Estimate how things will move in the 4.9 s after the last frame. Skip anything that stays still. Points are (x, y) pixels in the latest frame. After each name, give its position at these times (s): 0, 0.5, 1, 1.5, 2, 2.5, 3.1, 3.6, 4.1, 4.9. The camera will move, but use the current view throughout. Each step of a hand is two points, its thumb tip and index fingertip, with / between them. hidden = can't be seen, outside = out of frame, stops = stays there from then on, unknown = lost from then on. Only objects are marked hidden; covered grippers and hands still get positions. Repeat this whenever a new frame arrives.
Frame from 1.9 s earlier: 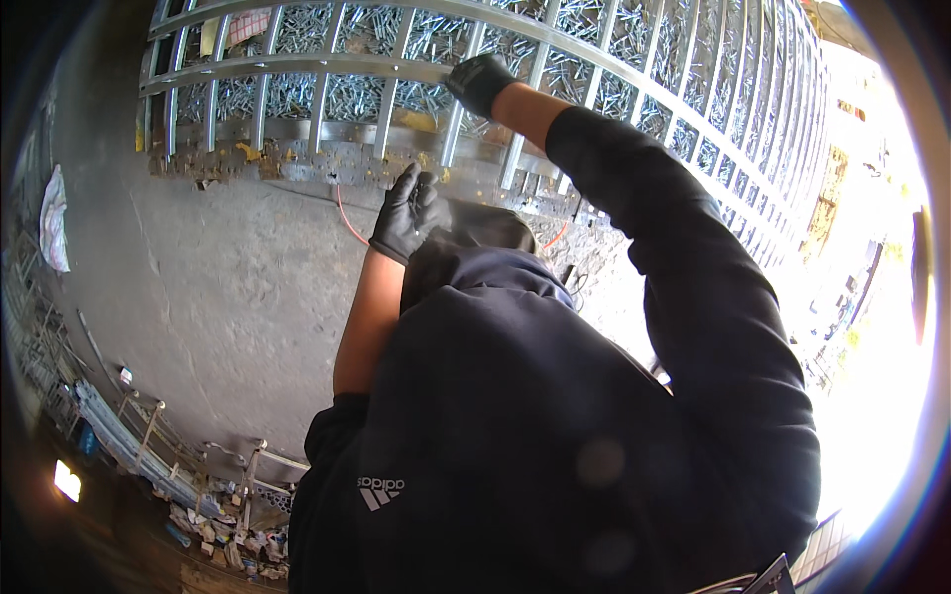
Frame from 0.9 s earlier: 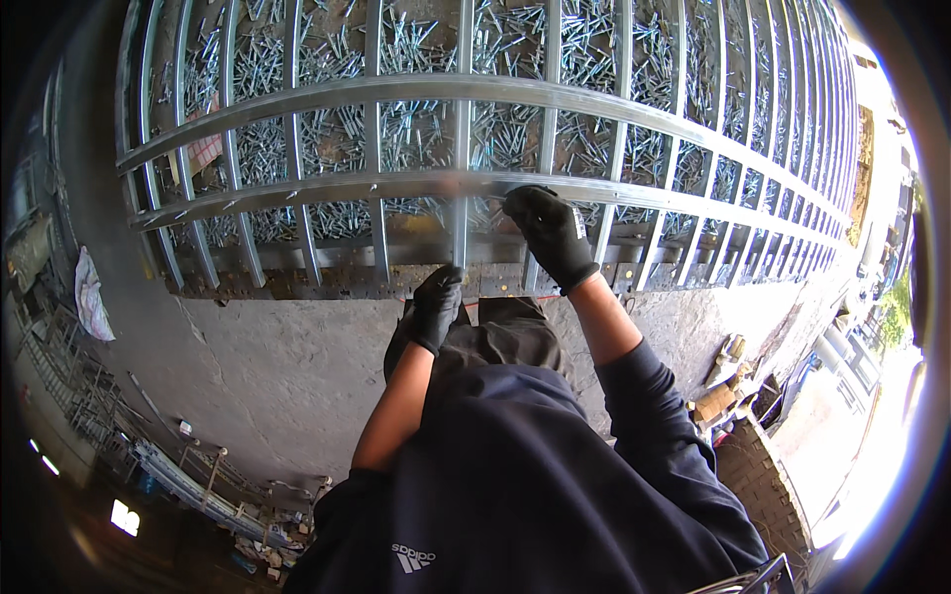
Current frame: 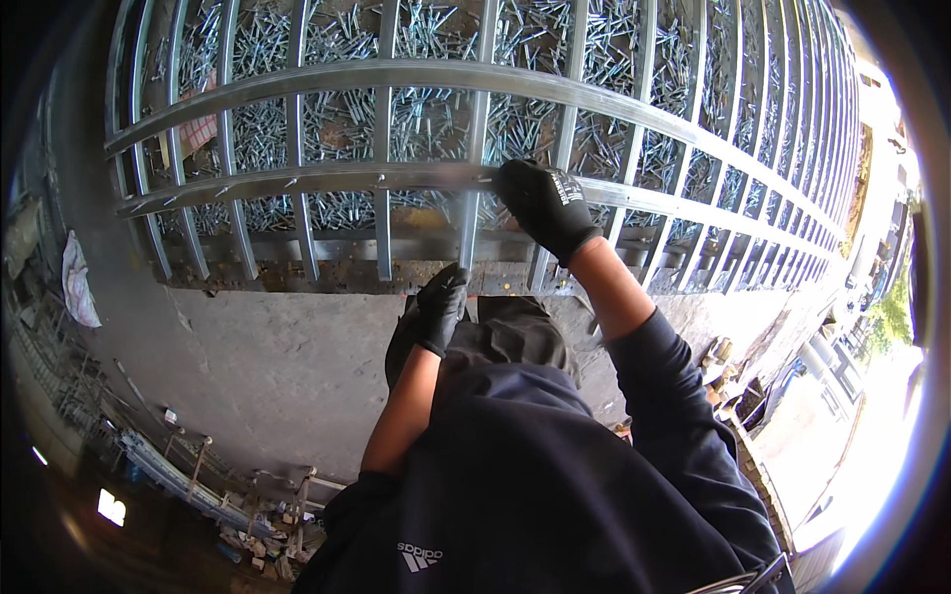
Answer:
handful of silver rivets: hidden hidden hidden hidden hidden hidden (514, 312) (503, 309) (479, 326) (605, 342)
silver rivet: hidden hidden hidden hidden hidden hidden (574, 186) (550, 178) (525, 171) (560, 185)
left hand: (465, 275)/(466, 270) (464, 272)/(469, 271) (460, 263)/(466, 261) (467, 267)/(468, 257) (445, 267)/(452, 258) (554, 279)/(557, 307) (503, 281)/(519, 299) (496, 274)/(508, 295) (462, 282)/(505, 302) (618, 298)/(632, 307)
right hand: (504, 186)/(504, 189) (478, 194)/(482, 192) (460, 187)/(468, 168) (471, 184)/(482, 177) (490, 199)/(508, 180) (568, 306)/(563, 302) (565, 202)/(566, 192) (557, 181)/(555, 166) (545, 171)/(537, 159) (627, 334)/(629, 327)

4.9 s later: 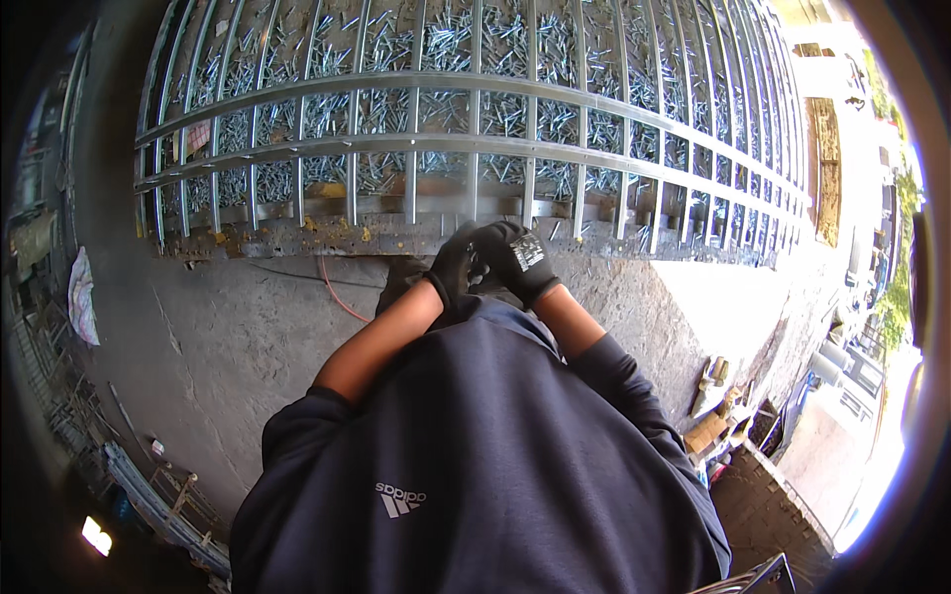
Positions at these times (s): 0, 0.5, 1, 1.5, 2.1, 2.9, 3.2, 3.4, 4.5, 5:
handful of silver rivets: (475, 269) (509, 251) (468, 238) hidden hidden hidden hidden hidden (554, 245) (573, 249)
silver rivet: hidden hidden (501, 164) hidden hidden hidden hidden hidden (469, 144) (469, 144)
left hand: (475, 222)/(495, 232) (496, 213)/(514, 233) (467, 208)/(478, 222) (430, 243)/(439, 247) (437, 235)/(449, 237) (446, 243)/(456, 245) (450, 242)/(460, 243) (448, 243)/(459, 248) (536, 211)/(567, 232) (569, 213)/(578, 232)
right hand: (486, 250)/(483, 240) (513, 228)/(518, 227) (503, 173)/(502, 180) (490, 145)/(492, 147) (495, 151)/(494, 152) (484, 149)/(489, 152) (470, 142)/(478, 152) (465, 147)/(471, 149) (565, 225)/(559, 224) (568, 248)/(558, 225)

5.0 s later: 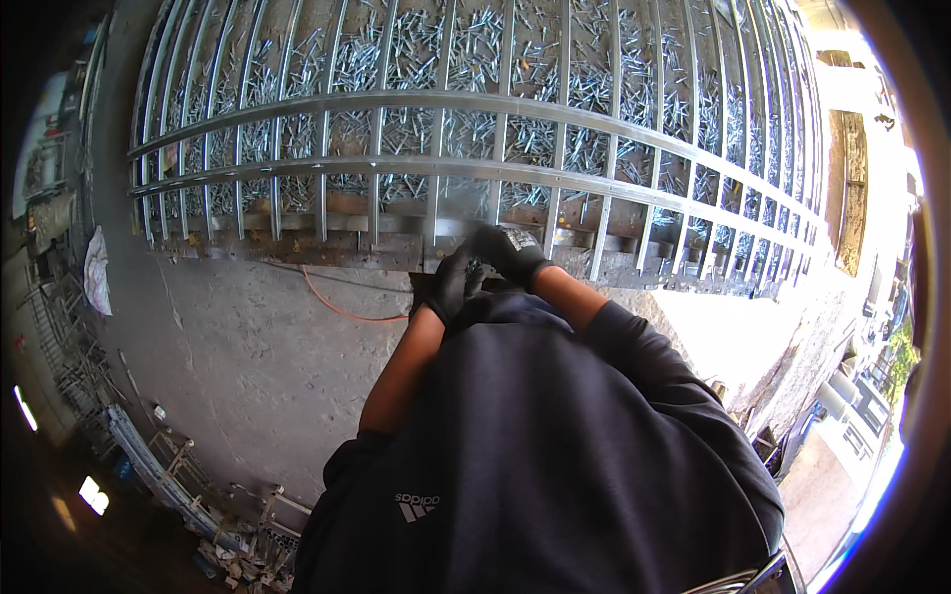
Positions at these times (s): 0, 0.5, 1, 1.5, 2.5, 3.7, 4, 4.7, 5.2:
left hand: (470, 236)/(481, 257) (475, 234)/(482, 257) (428, 241)/(441, 253) (434, 240)/(441, 247) (520, 284)/(513, 253) (487, 246)/(488, 253) (485, 244)/(481, 254) (465, 212)/(490, 229) (561, 306)/(571, 294)
right hand: (483, 270)/(477, 244) (488, 242)/(486, 228) (466, 171)/(460, 168) (446, 170)/(451, 171) (520, 237)/(519, 237) (507, 176)/(513, 178) (491, 180)/(500, 182) (477, 234)/(476, 227) (541, 291)/(539, 288)

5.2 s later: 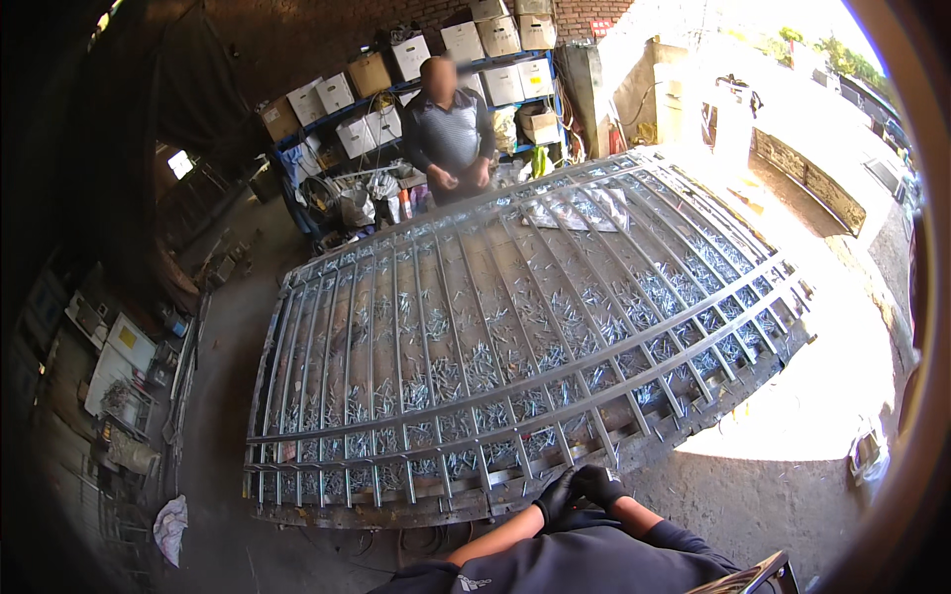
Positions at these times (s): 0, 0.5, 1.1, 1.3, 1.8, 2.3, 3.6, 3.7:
silver rivet: hidden hidden (573, 415) (558, 420) (555, 418) (555, 421) (540, 417) (542, 416)
left hand: (583, 481)/(593, 475) (599, 475)/(601, 466) (564, 478)/(574, 481) (565, 478)/(570, 485) (579, 478)/(580, 481) (581, 477)/(583, 480) (571, 470)/(575, 475) (568, 471)/(573, 476)
right hand: (572, 484)/(571, 484) (592, 461)/(592, 459) (573, 416)/(578, 420) (561, 419)/(564, 422) (560, 416)/(566, 419) (559, 421)/(564, 423) (548, 422)/(551, 420) (549, 422)/(554, 419)

